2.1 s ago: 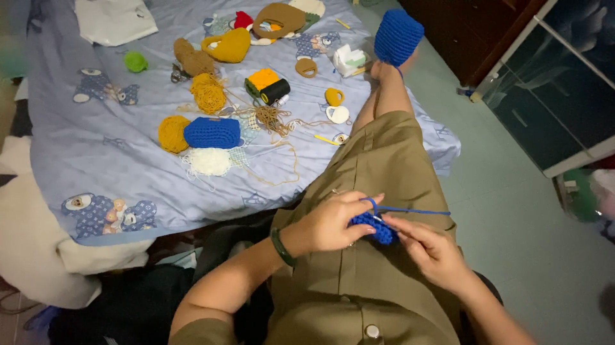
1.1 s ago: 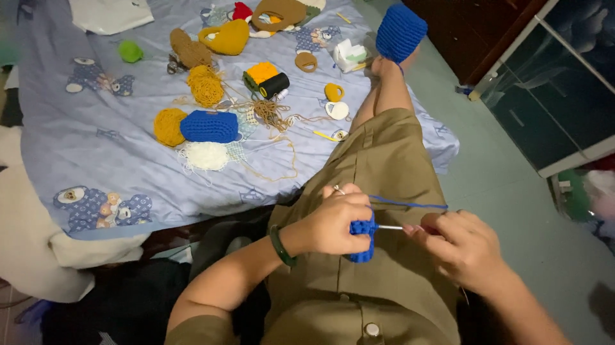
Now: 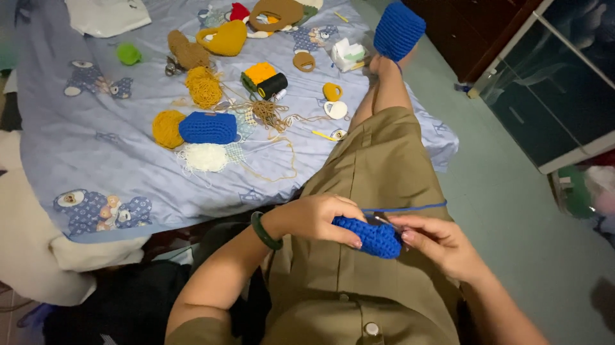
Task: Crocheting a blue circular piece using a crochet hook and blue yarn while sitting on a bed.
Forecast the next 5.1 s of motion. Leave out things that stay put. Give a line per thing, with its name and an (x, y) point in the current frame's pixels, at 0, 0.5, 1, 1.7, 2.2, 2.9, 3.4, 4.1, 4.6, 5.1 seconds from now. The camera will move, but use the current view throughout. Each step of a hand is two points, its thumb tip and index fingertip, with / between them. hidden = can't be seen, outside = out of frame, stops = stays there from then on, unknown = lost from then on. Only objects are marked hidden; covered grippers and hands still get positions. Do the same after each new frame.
blue circular crochet piece: (371, 237) (363, 225) (373, 203) (376, 243) (379, 228) (374, 216) (370, 233) (381, 200) (362, 237) (340, 256)
pink-handled crochet hook: (400, 230) (391, 224) (392, 213) (394, 244) (393, 234) (392, 227) (396, 224) (386, 225) (398, 227) (412, 241)
left hand: (358, 247)/(362, 237) (365, 229)/(361, 224) (374, 218)/(368, 208) (367, 248)/(375, 243) (370, 240)/(370, 234) (384, 225)/(381, 192) (369, 230)/(368, 224) (380, 227)/(378, 183) (374, 238)/(362, 228) (359, 243)/(347, 232)
right hand: (405, 237)/(391, 222) (421, 236)/(389, 221) (403, 216)/(386, 207) (427, 249)/(391, 238) (408, 244)/(387, 222) (395, 233)/(393, 218) (409, 231)/(402, 228) (391, 237)/(391, 228) (413, 235)/(404, 231) (423, 246)/(414, 244)

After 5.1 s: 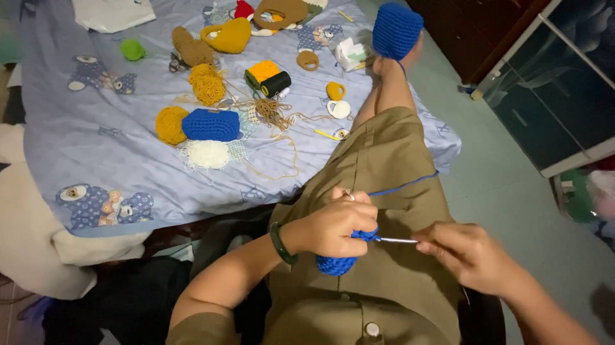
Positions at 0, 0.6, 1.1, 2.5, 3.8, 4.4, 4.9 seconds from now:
blue circular crochet piece: (341, 255) (370, 239) (363, 232) (380, 230) (372, 231) (366, 249) (377, 238)
pink-handled crochet hook: (413, 241) (395, 227) (389, 230) (400, 227) (400, 223) (418, 242) (398, 229)
left hand: (360, 242)/(348, 231) (364, 249)/(364, 238) (361, 235)/(359, 230) (375, 238)/(376, 232) (375, 232)/(374, 223) (365, 246)/(354, 239) (374, 252)/(372, 242)
right hand: (424, 246)/(415, 244) (399, 232)/(387, 217) (425, 236)/(386, 230) (407, 234)/(393, 219) (414, 231)/(406, 224) (426, 243)/(416, 242) (402, 235)/(389, 224)

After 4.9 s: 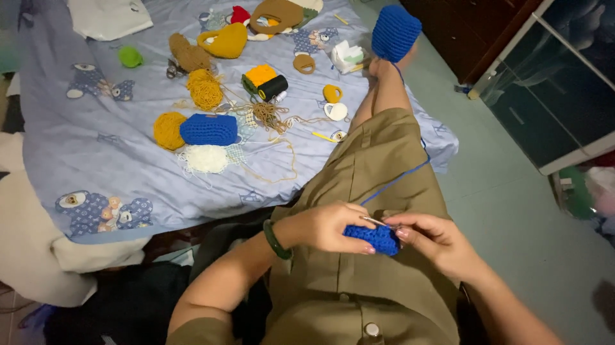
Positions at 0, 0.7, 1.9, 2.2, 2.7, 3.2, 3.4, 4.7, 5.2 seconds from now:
blue circular crochet piece: (375, 239) (362, 219) (376, 238) (378, 235) (387, 228) (374, 236) (367, 239) (376, 234) (364, 231)
pink-handled crochet hook: (396, 229) (386, 222) (394, 234) (400, 234) (403, 228) (394, 233) (395, 227) (406, 226) (392, 232)
left hand: (371, 253)/(369, 243) (365, 227)/(360, 223) (366, 245)/(371, 240) (370, 243)/(367, 240) (379, 231)/(390, 198) (385, 237)/(381, 227) (377, 237)/(370, 227) (368, 247)/(373, 238) (363, 233)/(365, 231)
right hand: (400, 235)/(387, 224) (422, 238)/(387, 220) (414, 243)/(392, 232) (405, 241)/(389, 223) (406, 235)/(392, 214) (400, 240)/(393, 227) (413, 237)/(400, 227) (411, 235)/(399, 219) (424, 245)/(392, 230)

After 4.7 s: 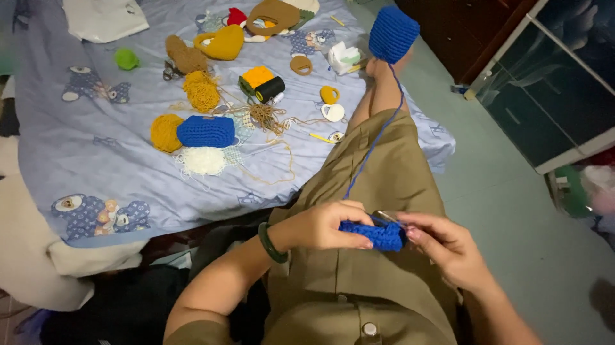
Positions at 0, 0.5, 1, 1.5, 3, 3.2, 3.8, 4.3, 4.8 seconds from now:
blue circular crochet piece: (376, 235) (364, 232) (371, 203) (376, 238) (370, 235) (366, 245) (366, 254) (370, 248) (363, 213)
pink-handled crochet hook: (406, 226) (392, 232) (384, 209) (401, 246) (393, 225) (400, 230) (410, 243) (375, 226) (375, 177)
left hand: (368, 248)/(373, 239) (363, 233)/(365, 232) (377, 223)/(370, 215) (368, 249)/(374, 244) (378, 235)/(373, 222) (372, 247)/(358, 237) (379, 260)/(352, 242) (358, 226)/(340, 238) (350, 193)/(347, 208)
right hand: (410, 235)/(398, 220) (424, 245)/(392, 231) (399, 226)/(385, 211) (437, 254)/(397, 242) (412, 234)/(397, 225) (417, 234)/(407, 229) (415, 242)/(404, 244) (377, 224)/(368, 219) (443, 196)/(439, 180)

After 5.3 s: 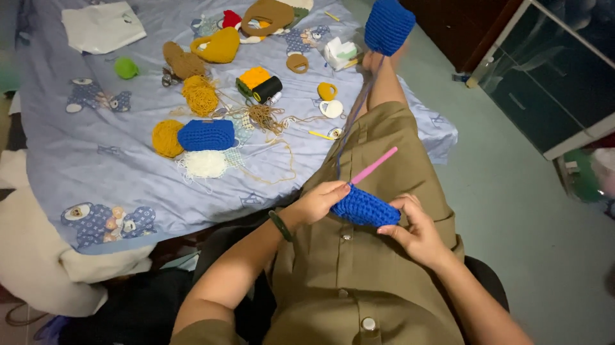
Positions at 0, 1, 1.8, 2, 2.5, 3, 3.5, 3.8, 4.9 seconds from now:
blue circular crochet piece: (366, 208) (323, 205) (336, 200) (331, 224) (320, 216) stops
pink-handled crochet hook: (372, 168) (309, 144) (335, 146) (322, 171) (319, 181) stops
left hand: (345, 186)/(350, 198) (304, 170)/(310, 193) (307, 172)/(320, 187) (304, 194)/(318, 206) (310, 186)/(316, 197) stops
right hand: (379, 229)/(386, 212) (373, 206)/(346, 192) (364, 182)/(354, 188) (376, 198)/(367, 203) (398, 192)/(384, 192) stops

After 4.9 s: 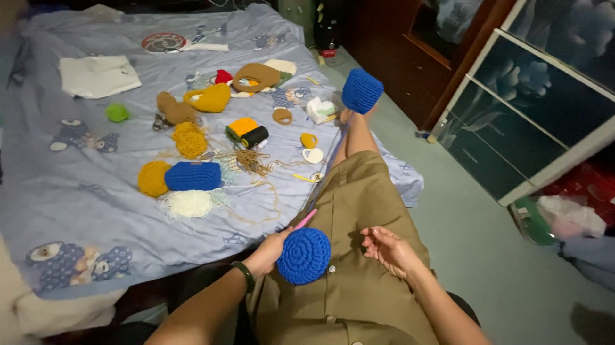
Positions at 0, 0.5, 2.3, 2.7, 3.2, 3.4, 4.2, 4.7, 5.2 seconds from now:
blue circular crochet piece: (304, 255) (303, 255) (283, 280) (307, 279) (339, 236) (336, 251) (336, 256) (336, 247) (331, 241)
pink-handled crochet hook: (305, 220) (305, 220) (274, 194) (306, 202) (347, 224) (351, 242) stops
left hand: (295, 224)/(297, 237) (296, 224)/(297, 236) (244, 224)/(278, 250) (279, 227)/(296, 240) (344, 231)/(328, 234) (342, 249)/(330, 246) (336, 261)/(343, 244) (333, 253)/(340, 238) (328, 247)/(334, 235)

